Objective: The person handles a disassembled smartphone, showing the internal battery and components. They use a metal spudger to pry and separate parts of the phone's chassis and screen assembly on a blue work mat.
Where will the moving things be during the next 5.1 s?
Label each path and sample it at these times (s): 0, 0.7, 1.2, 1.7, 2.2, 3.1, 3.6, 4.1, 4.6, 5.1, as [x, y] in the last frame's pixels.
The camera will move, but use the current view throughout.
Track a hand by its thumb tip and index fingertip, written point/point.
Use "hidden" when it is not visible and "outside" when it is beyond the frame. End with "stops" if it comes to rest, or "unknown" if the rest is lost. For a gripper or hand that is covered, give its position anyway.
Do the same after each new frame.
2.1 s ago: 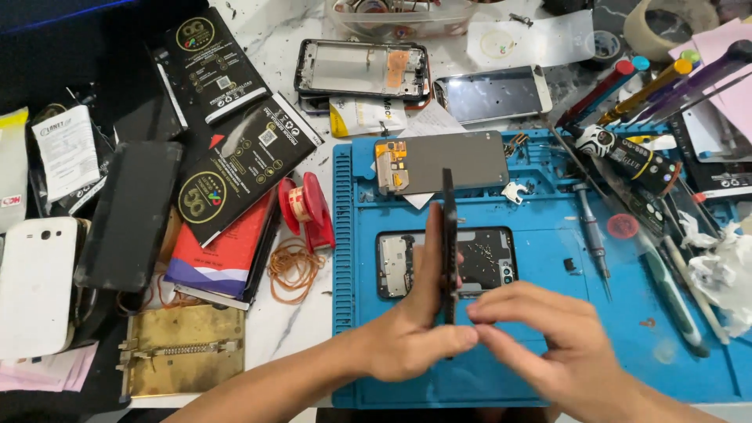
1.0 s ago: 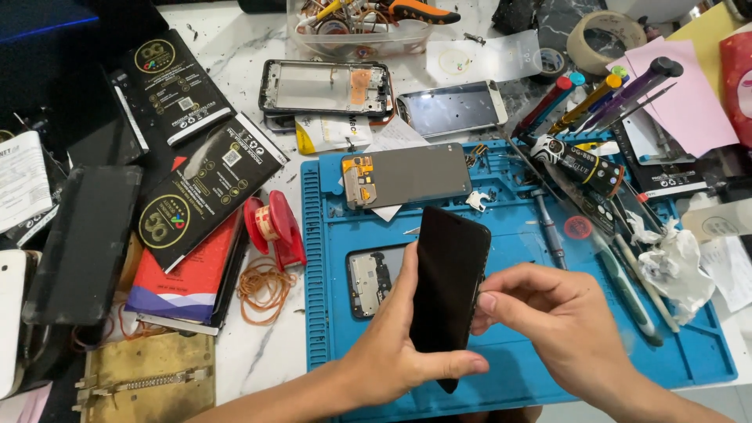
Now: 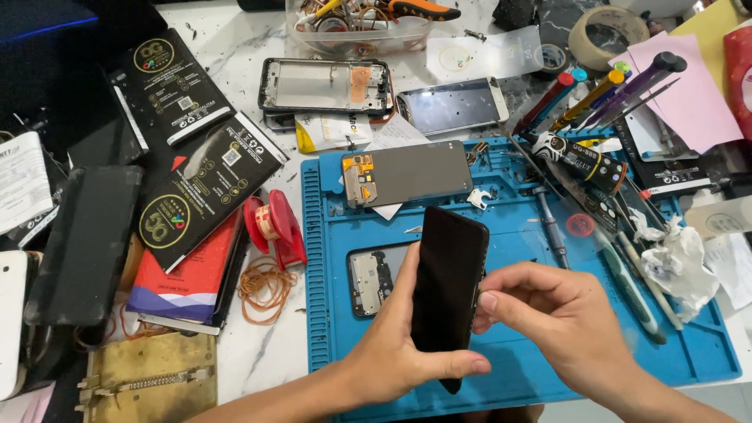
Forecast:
black smartphone with exposed battery: [449, 296] [451, 281] [453, 281] [438, 317] [428, 312] [456, 308] [455, 309] [456, 310] [456, 311] [449, 303]
left hand: [489, 360]/[463, 247] [467, 325]/[414, 229] [460, 322]/[422, 230] [420, 345]/[457, 351] [394, 319]/[462, 333] [488, 377]/[445, 248] [497, 371]/[465, 256] [498, 370]/[475, 260] [498, 373]/[473, 260] [492, 365]/[456, 249]
right hand: [485, 300]/[479, 298] [500, 274]/[486, 266] [505, 273]/[493, 261] [505, 286]/[509, 262] [489, 286]/[492, 248] [494, 309]/[485, 307] [490, 314]/[484, 312] [494, 319]/[486, 311] [496, 323]/[490, 314] [485, 305]/[478, 303]

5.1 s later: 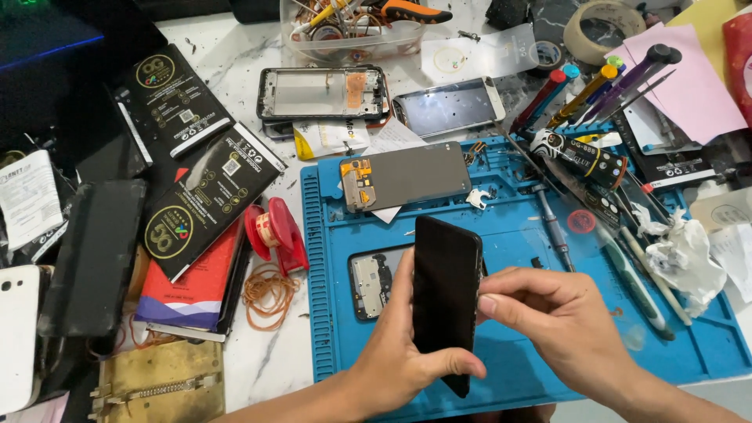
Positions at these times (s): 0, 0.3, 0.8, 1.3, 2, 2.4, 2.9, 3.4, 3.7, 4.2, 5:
black smartphone with exposed battery: [447, 303] [447, 281] [463, 330] [471, 333] [478, 331] [476, 331] [478, 332] [476, 329] stops
left hand: [488, 364]/[451, 249] [468, 351]/[401, 239] [462, 342]/[446, 310] [462, 340]/[443, 319] [461, 337]/[444, 315] stops
right hand: [484, 304]/[477, 302] [473, 302]/[461, 268] [486, 343]/[471, 313] [485, 346]/[467, 314] [471, 323]/[469, 330] stops

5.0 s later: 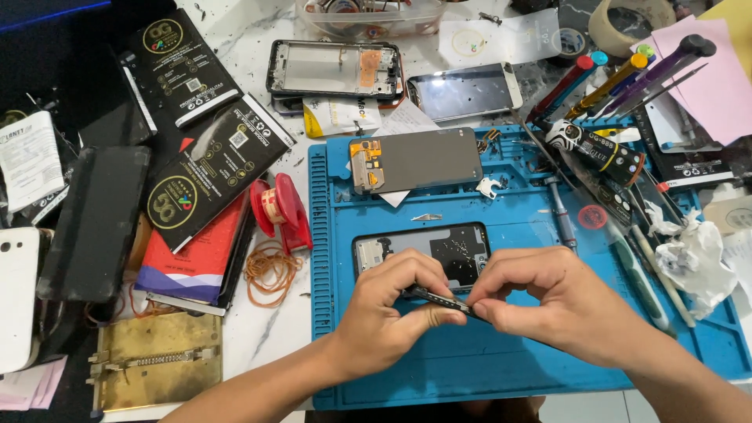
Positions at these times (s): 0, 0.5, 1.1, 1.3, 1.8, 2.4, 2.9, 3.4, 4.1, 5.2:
right hand: [474, 306]/[468, 315] [474, 307]/[468, 316] [476, 309]/[470, 318] [475, 309]/[469, 318] [475, 309]/[473, 320] [476, 311]/[473, 322] [475, 311]/[473, 320] [475, 313]/[478, 325] [475, 310]/[481, 326] [474, 307]/[484, 320]

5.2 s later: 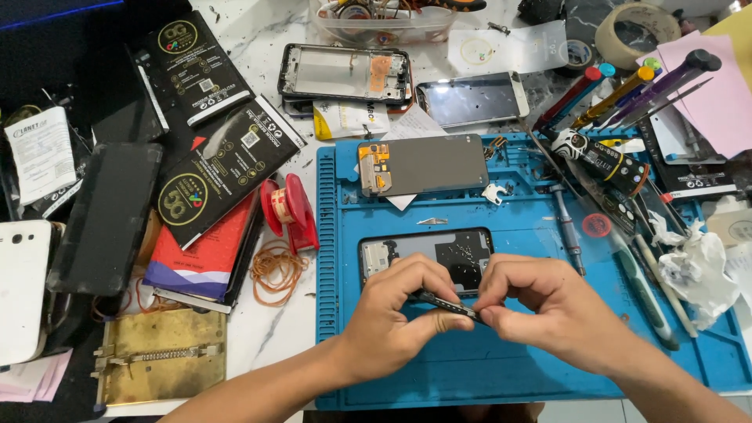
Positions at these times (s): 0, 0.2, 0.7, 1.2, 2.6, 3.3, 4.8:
black smartphone with exposed battery: [478, 316] [478, 317] [479, 317] [480, 319] [480, 322] [479, 322] [458, 316]
left hand: [472, 324]/[454, 303] [472, 323]/[454, 304] [472, 324]/[453, 303] [473, 327]/[454, 307] [472, 331]/[454, 308] [472, 331]/[453, 308] [446, 391]/[362, 313]
right hand: [480, 310]/[489, 324] [482, 312]/[490, 323] [482, 311]/[489, 323] [482, 313]/[491, 325] [484, 315]/[493, 327] [483, 317]/[489, 326] [448, 326]/[438, 306]

